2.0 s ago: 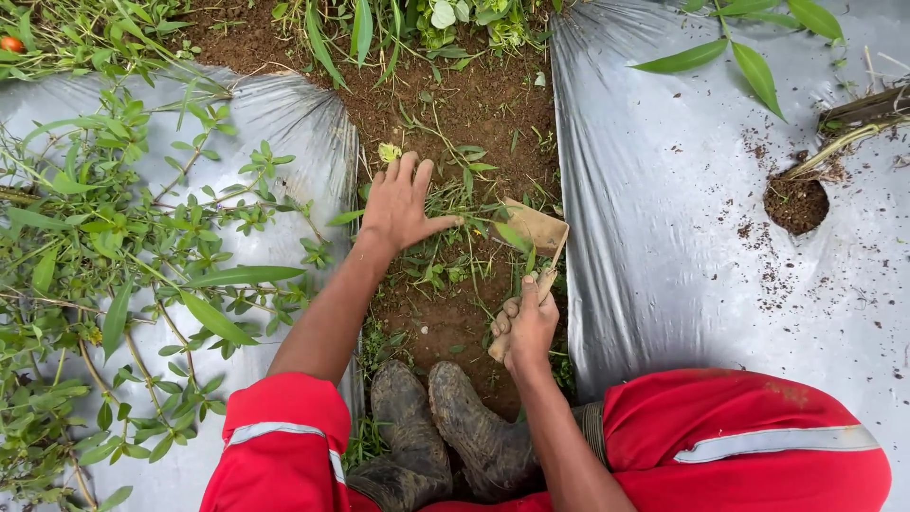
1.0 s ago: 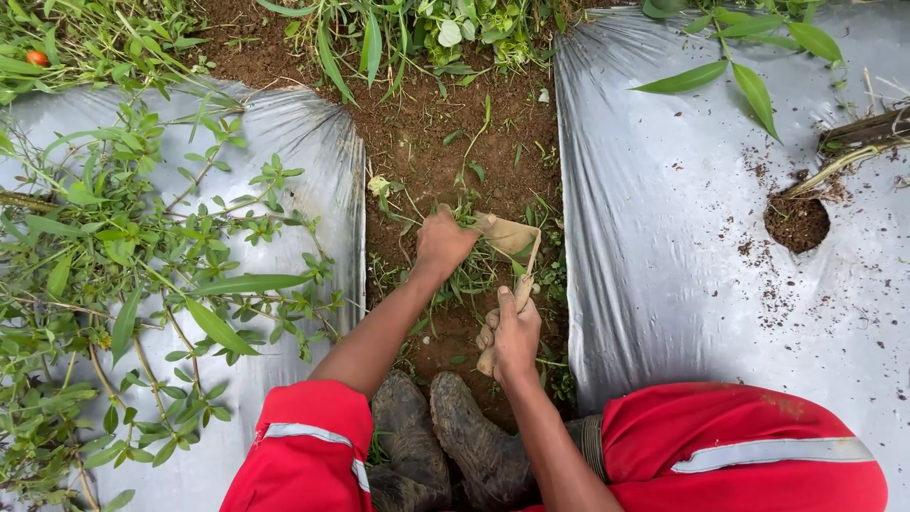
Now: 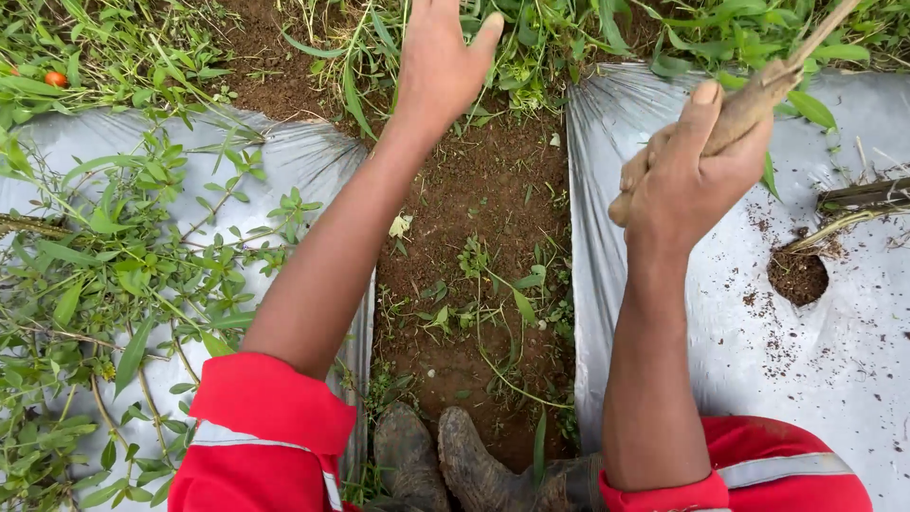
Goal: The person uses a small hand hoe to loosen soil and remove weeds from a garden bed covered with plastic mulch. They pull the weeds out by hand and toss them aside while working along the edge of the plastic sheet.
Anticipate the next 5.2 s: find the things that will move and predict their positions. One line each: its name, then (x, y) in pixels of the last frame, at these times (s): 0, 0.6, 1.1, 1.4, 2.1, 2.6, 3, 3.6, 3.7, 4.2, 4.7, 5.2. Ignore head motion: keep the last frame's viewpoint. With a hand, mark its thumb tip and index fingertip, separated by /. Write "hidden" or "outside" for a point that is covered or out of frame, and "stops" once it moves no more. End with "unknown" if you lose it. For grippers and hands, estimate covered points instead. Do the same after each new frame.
small hand hoe with wooden handle: (775, 78) (562, 287) (547, 283) (528, 282) (533, 310) (553, 295) (545, 298) (458, 264) (473, 262) (561, 317) (538, 309) (537, 344)
bunch of thin weed stems and leaves: (491, 292) (478, 306) (473, 313) (470, 312) (490, 329) (483, 306) (492, 311) (489, 372) (490, 371) (499, 370) (482, 380) (496, 373)
left hand: (498, 63)/(485, 32) (459, 277)/(454, 285) (448, 283)/(446, 285) (446, 297)/(446, 292) (466, 332)/(481, 302) (463, 273)/(473, 262) (477, 275)/(480, 275) (459, 358)/(473, 347) (456, 352)/(475, 341) (475, 328)/(511, 319) (481, 337)/(516, 327) (491, 338)/(525, 321)
right hand: (706, 84)/(699, 106) (542, 298)/(540, 310) (522, 291)/(519, 298) (510, 294)/(505, 302) (520, 313)/(511, 328) (538, 297)/(524, 309) (529, 307)/(524, 324) (463, 275)/(477, 295) (479, 278)/(495, 294) (544, 316)/(529, 337) (528, 312)/(513, 330) (528, 346)/(509, 365)

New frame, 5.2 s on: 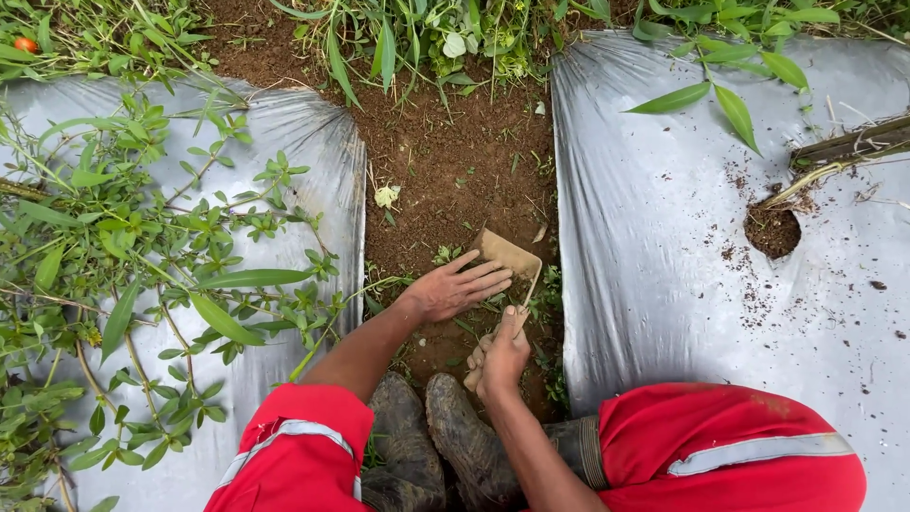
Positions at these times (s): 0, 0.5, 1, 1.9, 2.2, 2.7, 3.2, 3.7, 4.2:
small hand hoe with wooden handle: (522, 310) (503, 215) (509, 217) (521, 213) (611, 232) (635, 265) (541, 276) (529, 313) (542, 295)
bunch of thin weed stems and leaves: (481, 310) (483, 323) (476, 321) (477, 324) (471, 291) (471, 291) (481, 304) (505, 302) (504, 296)
left hand: (477, 306)/(509, 285) (474, 304)/(505, 288) (482, 305)/(510, 281) (515, 312)/(536, 276) (552, 308)/(562, 265) (470, 233)/(469, 236) (489, 312)/(504, 287) (496, 303)/(524, 281) (495, 305)/(521, 279)
right hand: (513, 309)/(494, 329) (511, 217)/(523, 222) (554, 237)/(561, 237) (520, 238)/(528, 232) (580, 245)/(587, 247) (595, 274)/(604, 274) (524, 282)/(523, 287) (521, 313)/(507, 317) (534, 295)/(519, 299)

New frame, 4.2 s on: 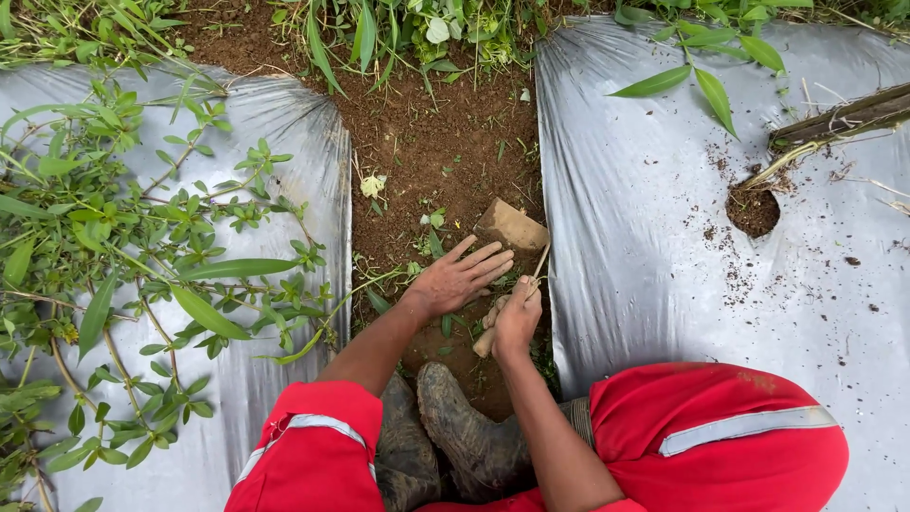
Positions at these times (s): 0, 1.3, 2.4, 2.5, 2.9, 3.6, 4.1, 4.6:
small hand hoe with wooden handle: (533, 282) (523, 267) (502, 302) (469, 304) (524, 269) (521, 282) (483, 232) (464, 282)
bunch of thin weed stems and leaves: (498, 279) (492, 245) (476, 255) (466, 269) (466, 265) (467, 276) (433, 244) (427, 271)
left hand: (487, 293)/(512, 266) (459, 295)/(489, 263) (472, 303)/(471, 237) (467, 295)/(464, 234) (473, 292)/(487, 250) (474, 293)/(487, 251) (443, 254)/(441, 214) (443, 292)/(457, 250)
right hand: (525, 282)/(511, 286) (516, 268)/(503, 273) (488, 300)/(480, 300) (463, 303)/(455, 304) (512, 270)/(499, 272) (508, 282)/(496, 286) (471, 229)/(461, 248) (453, 285)/(448, 296)

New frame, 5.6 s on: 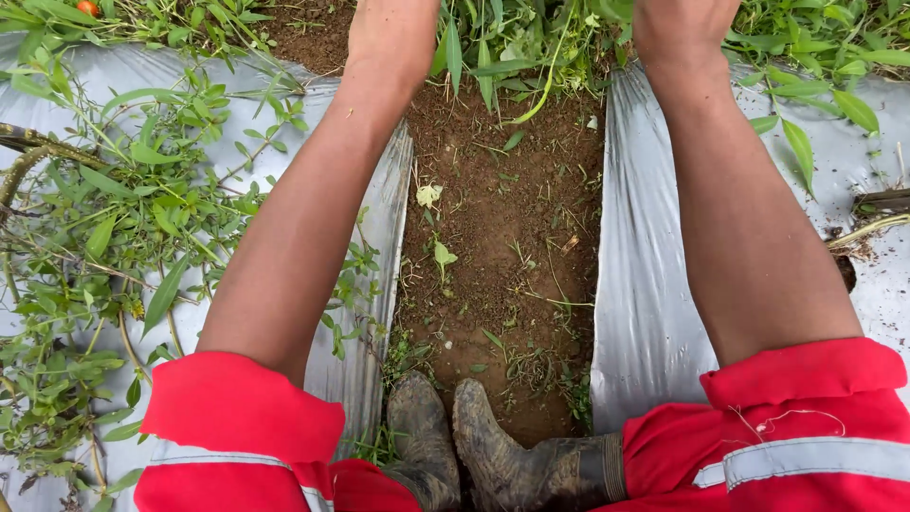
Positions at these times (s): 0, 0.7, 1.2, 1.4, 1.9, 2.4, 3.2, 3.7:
small hand hoe with wooden handle: hidden (498, 131) (467, 181) (441, 133) (410, 129) (402, 111) (432, 84) (425, 75)
small pale-leaved weed sprig: (444, 256) (444, 256) (444, 256) (439, 249) (393, 249) (461, 177) (435, 219) (435, 219)
left hand: (416, 28)/(423, 8) (510, 132)/(515, 166) (480, 185)/(474, 183) (457, 161)/(448, 158) (422, 147)/(414, 147) (408, 128)/(404, 129) (413, 103)/(427, 112) (397, 98)/(419, 99)

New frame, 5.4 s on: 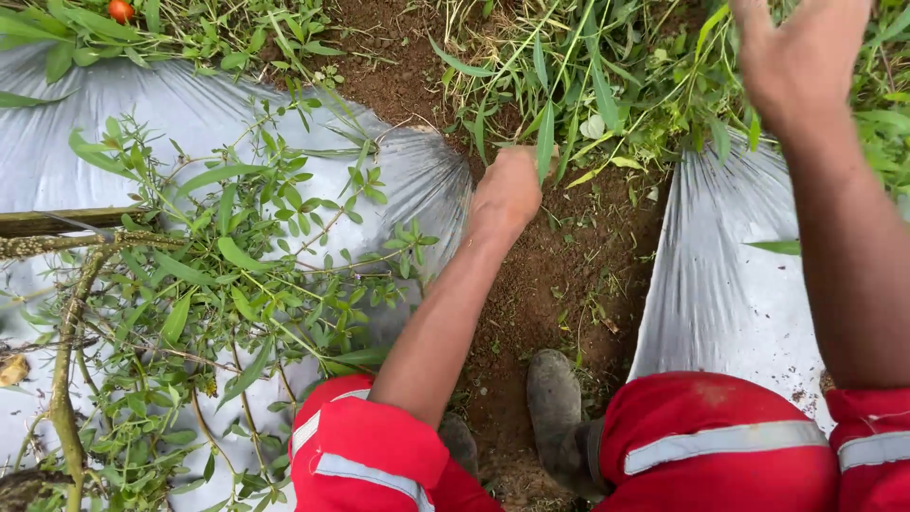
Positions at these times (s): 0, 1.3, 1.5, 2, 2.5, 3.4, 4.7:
small hand hoe with wooden handle: hidden (735, 121) (767, 155) (592, 42) (573, 25) (540, 59) (540, 59)
left hand: (536, 182)/(535, 188) (491, 245)/(488, 232) (473, 258)/(469, 244) (448, 246)/(441, 233) (443, 162)/(441, 168) (332, 192)/(324, 190) (348, 188)/(346, 187)

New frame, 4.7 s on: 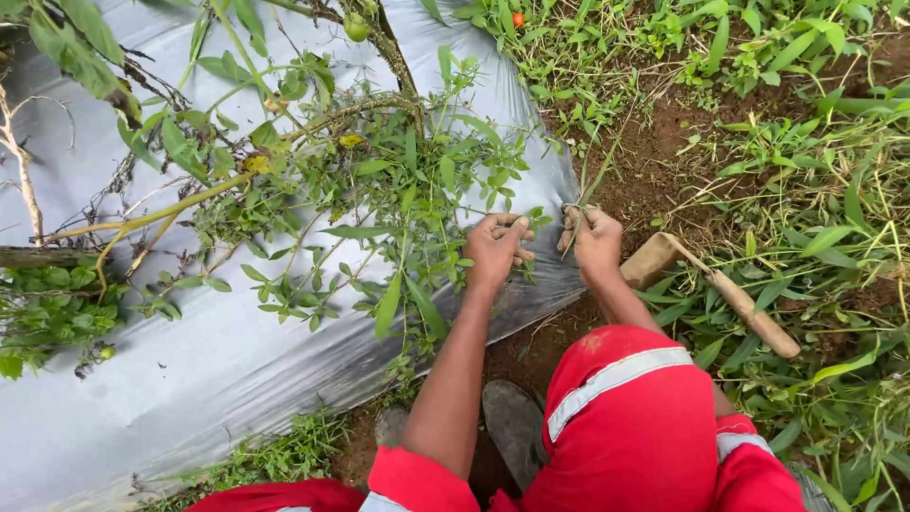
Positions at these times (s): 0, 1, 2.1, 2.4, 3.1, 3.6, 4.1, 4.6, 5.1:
small hand hoe with wooden handle: (715, 277) (689, 279) (647, 130) (686, 170) (671, 159) (637, 54) (637, 130) (680, 204) (703, 186)
left hand: (524, 224)/(519, 223) (525, 234)/(527, 236) (558, 220)/(547, 209) (554, 220)/(544, 208) (548, 222)/(540, 212) (552, 222)/(542, 211) (553, 227)/(544, 216) (554, 227)/(546, 213) (626, 199)/(606, 136)
right hand: (577, 208)/(572, 221) (693, 296)/(717, 292) (633, 143)/(630, 159) (671, 177)/(665, 192) (654, 167)/(652, 183) (625, 71)/(618, 89) (625, 139)/(615, 152) (666, 215)/(655, 228) (681, 191)/(678, 212)

